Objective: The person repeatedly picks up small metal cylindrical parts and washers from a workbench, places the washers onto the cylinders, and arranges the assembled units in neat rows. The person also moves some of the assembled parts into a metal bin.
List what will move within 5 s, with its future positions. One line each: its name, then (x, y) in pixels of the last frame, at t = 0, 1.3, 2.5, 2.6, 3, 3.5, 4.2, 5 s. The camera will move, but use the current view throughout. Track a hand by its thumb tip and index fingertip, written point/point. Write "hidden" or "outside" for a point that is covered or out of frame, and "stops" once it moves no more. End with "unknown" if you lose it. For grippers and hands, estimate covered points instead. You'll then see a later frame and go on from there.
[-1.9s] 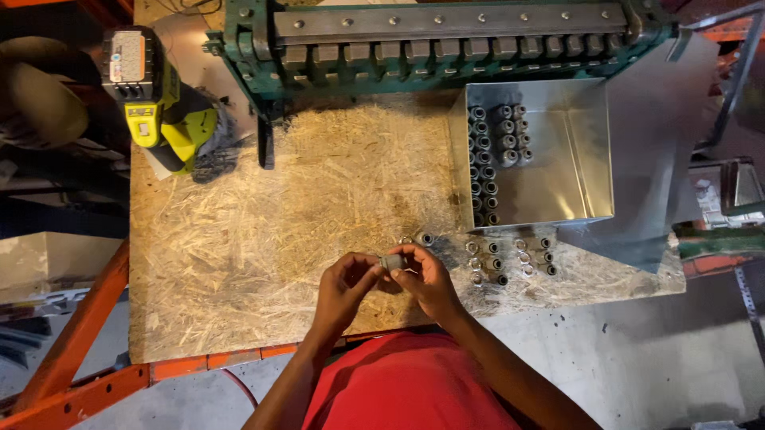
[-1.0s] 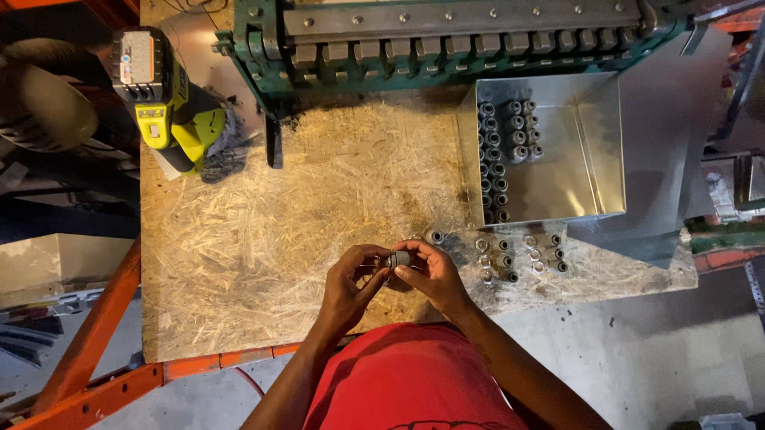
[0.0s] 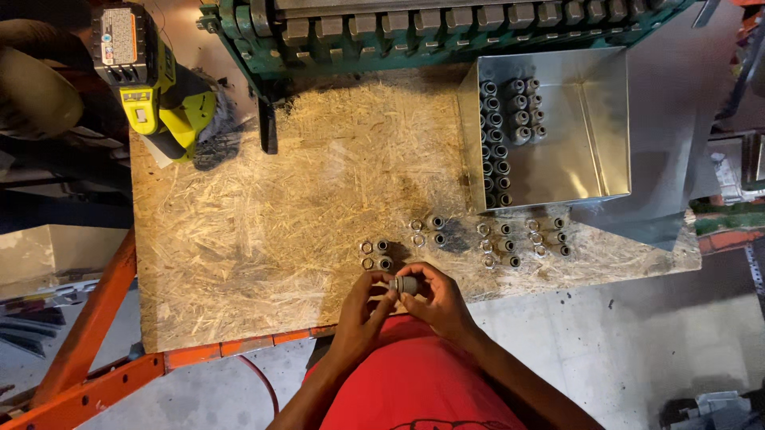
metal lock nut ring: (396, 284) (389, 281) (379, 290) (378, 289) (380, 286) (384, 285) (371, 263) hidden
gray threaded fitting body: (400, 284) (394, 281) (384, 290) (383, 289) (386, 285) (390, 286) (397, 275) (397, 281)
gray fitting cap: (409, 284) (404, 279) (391, 290) (392, 289) (395, 286) (397, 287) (407, 277) (407, 282)
left hand: (393, 292)/(394, 283) (372, 270)/(377, 266) (371, 277)/(372, 284) (365, 273)/(371, 289) (377, 293)/(381, 281) (381, 276)/(380, 284) (377, 269)/(376, 259) (370, 233)/(372, 231)
right hand: (401, 296)/(399, 278) (394, 292)/(395, 269) (384, 303)/(380, 282) (384, 302)/(382, 283) (387, 297)/(386, 276) (392, 298)/(389, 277) (397, 289)/(400, 268) (397, 294)/(400, 272)

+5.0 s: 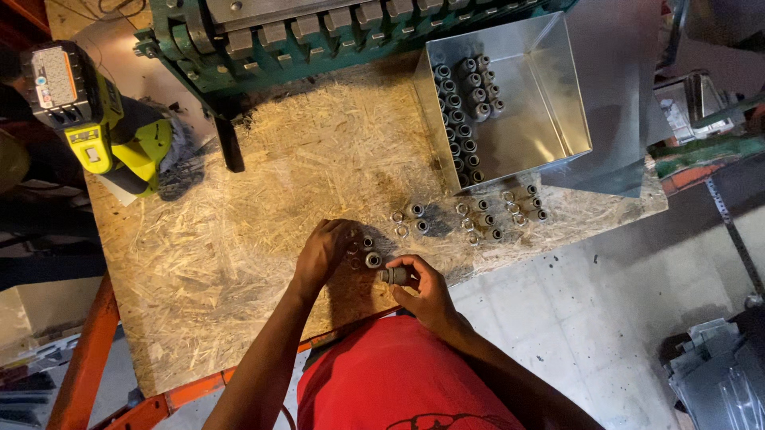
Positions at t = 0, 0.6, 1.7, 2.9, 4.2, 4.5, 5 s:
gray threaded fitting body: (390, 276) (388, 270) (377, 283) (352, 298) (341, 275) (343, 236) (357, 219)
gray fitting cap: (399, 276) (398, 270) (386, 280) (363, 298) (380, 223) hidden hidden
left hand: (355, 235)/(356, 232) (357, 263)/(362, 244) (368, 279)/(367, 267) (344, 278)/(366, 289) (332, 274)/(336, 265) (339, 238)/(337, 234) (339, 248)/(346, 233)
right hand: (392, 289)/(391, 267) (389, 279)/(391, 260) (378, 289)/(379, 271) (363, 309)/(359, 293) (380, 230)/(369, 211) (350, 242)/(346, 228) (363, 225)/(354, 213)

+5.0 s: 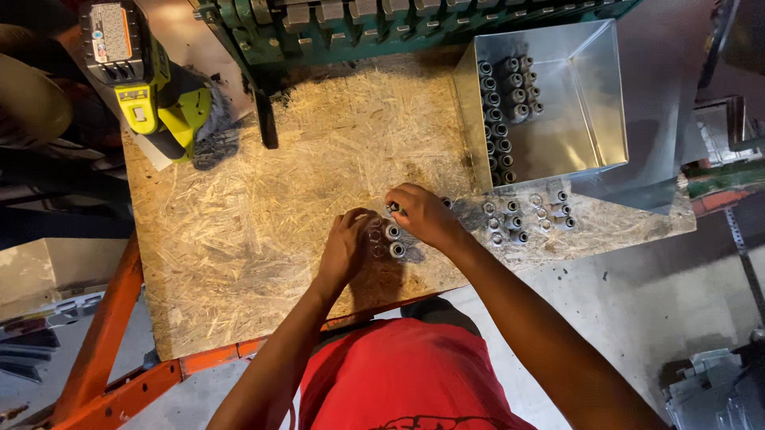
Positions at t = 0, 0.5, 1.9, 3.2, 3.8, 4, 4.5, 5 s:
gray threaded fitting body: (392, 231) (392, 231) (402, 228) (403, 267) (403, 268) (398, 271) stops
gray fitting cap: hidden hidden (408, 228) (410, 266) (410, 266) (406, 272) stops
left hand: (367, 234)/(375, 221) (369, 239)/(376, 222) (396, 254)/(392, 234) (396, 265)/(391, 254) (397, 279)/(394, 266) (389, 270)/(388, 270) (386, 271)/(388, 274) (386, 280)/(385, 266)
right hand: (393, 215)/(387, 202) (391, 217)/(377, 211) (413, 238)/(417, 222) (406, 278)/(407, 258) (409, 272)/(408, 257) (396, 285)/(404, 259) (394, 290)/(403, 264) (398, 289)/(403, 266)

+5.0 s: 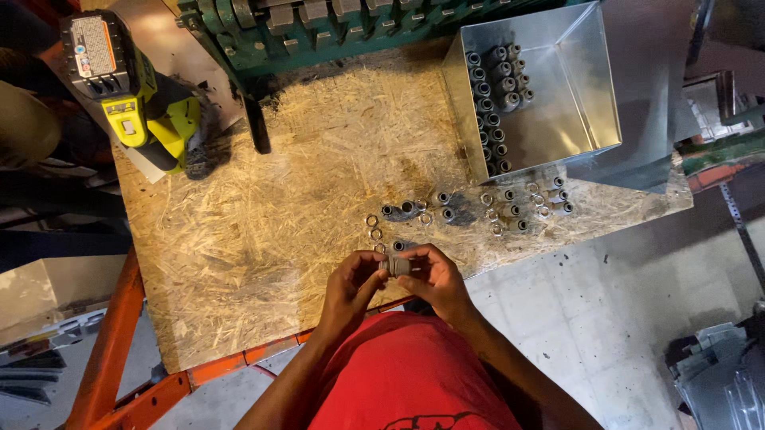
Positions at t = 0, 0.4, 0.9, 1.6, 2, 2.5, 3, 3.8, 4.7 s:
gray threaded fitting body: (392, 266) (386, 273) (380, 274) (368, 272) (375, 256) (398, 230) (394, 227) stops
gray fitting cap: (402, 266) (398, 273) (395, 275) (417, 227) hidden hidden hidden (409, 223) (408, 222)
left hand: (385, 272)/(384, 258) (370, 260)/(385, 271) (377, 265)/(381, 278) (352, 262)/(363, 277) (359, 248)/(371, 261) (363, 232)/(368, 226) (381, 243)/(383, 227) (381, 246)/(384, 231) (375, 250)/(375, 231)
right hand: (398, 281)/(402, 258) (393, 288)/(396, 264) (394, 287)/(397, 267) (415, 239)/(412, 217) (395, 255)/(397, 230) (394, 237)/(403, 217) (388, 233)/(397, 221) (415, 235)/(412, 227) (412, 213)/(403, 209)

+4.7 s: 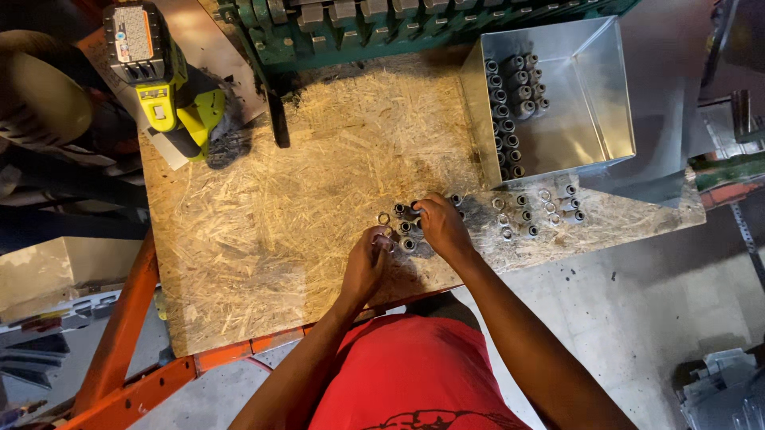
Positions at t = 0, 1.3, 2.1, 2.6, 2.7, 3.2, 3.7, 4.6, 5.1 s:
gray threaded fitting body: (408, 245) (406, 253) (397, 272) (406, 273) (408, 269) (406, 269) (410, 266) (398, 275) (398, 272)
left hand: (387, 248)/(388, 230) (401, 263)/(403, 247) (394, 262)/(390, 267) (403, 271)/(399, 276) (405, 268)/(404, 280) (401, 264)/(402, 273) (408, 266)/(406, 259) (389, 262)/(389, 285) (397, 277)/(398, 264)
right hand: (424, 215)/(415, 211) (414, 256)/(418, 251) (401, 274)/(401, 269) (412, 267)/(409, 264) (415, 264)/(413, 259) (415, 265)/(412, 260) (417, 263)/(417, 257) (397, 288)/(402, 275) (406, 279)/(412, 263)

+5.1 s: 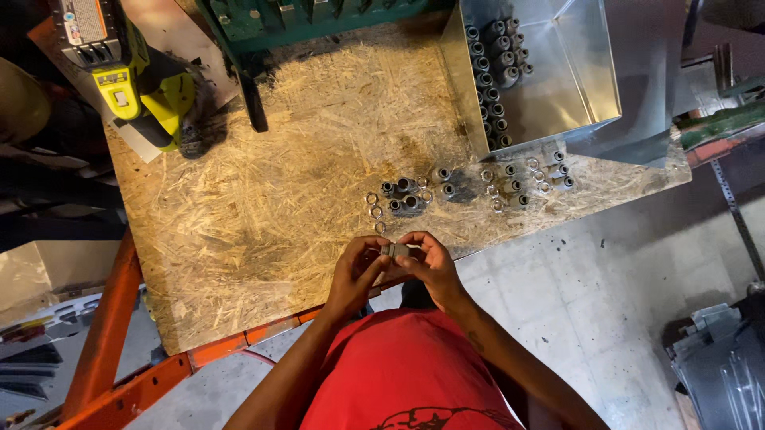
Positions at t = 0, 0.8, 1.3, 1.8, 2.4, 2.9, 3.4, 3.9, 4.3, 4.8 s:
gray threaded fitting body: (390, 251) (374, 254) (378, 260) (385, 251) (401, 223) (401, 223) (401, 223) hidden hidden hidden
gray fitting cap: (402, 252) (422, 224) (417, 218) (417, 218) (417, 218) (417, 218) (417, 218) (417, 218) hidden hidden
gray cylindrical fitting with cap: (443, 173) (443, 173) (443, 173) (443, 173) (443, 173) (443, 173) (441, 167) (441, 159) (447, 171) (460, 205)
left hand: (389, 257)/(389, 244) (360, 243)/(363, 268) (368, 248)/(375, 269) (374, 240)/(386, 258) (387, 252)/(383, 228) (386, 254)/(380, 224) (385, 246)/(384, 233) (416, 226)/(418, 212) (433, 189)/(431, 175) (453, 215)/(452, 204)
right hand: (398, 258)/(403, 242) (413, 226)/(427, 201) (410, 226)/(424, 202) (387, 266)/(391, 243) (400, 233)/(404, 208) (404, 227)/(413, 203) (436, 173)/(442, 164) (438, 167)/(438, 159) (451, 166)/(443, 157) (463, 201)/(449, 211)

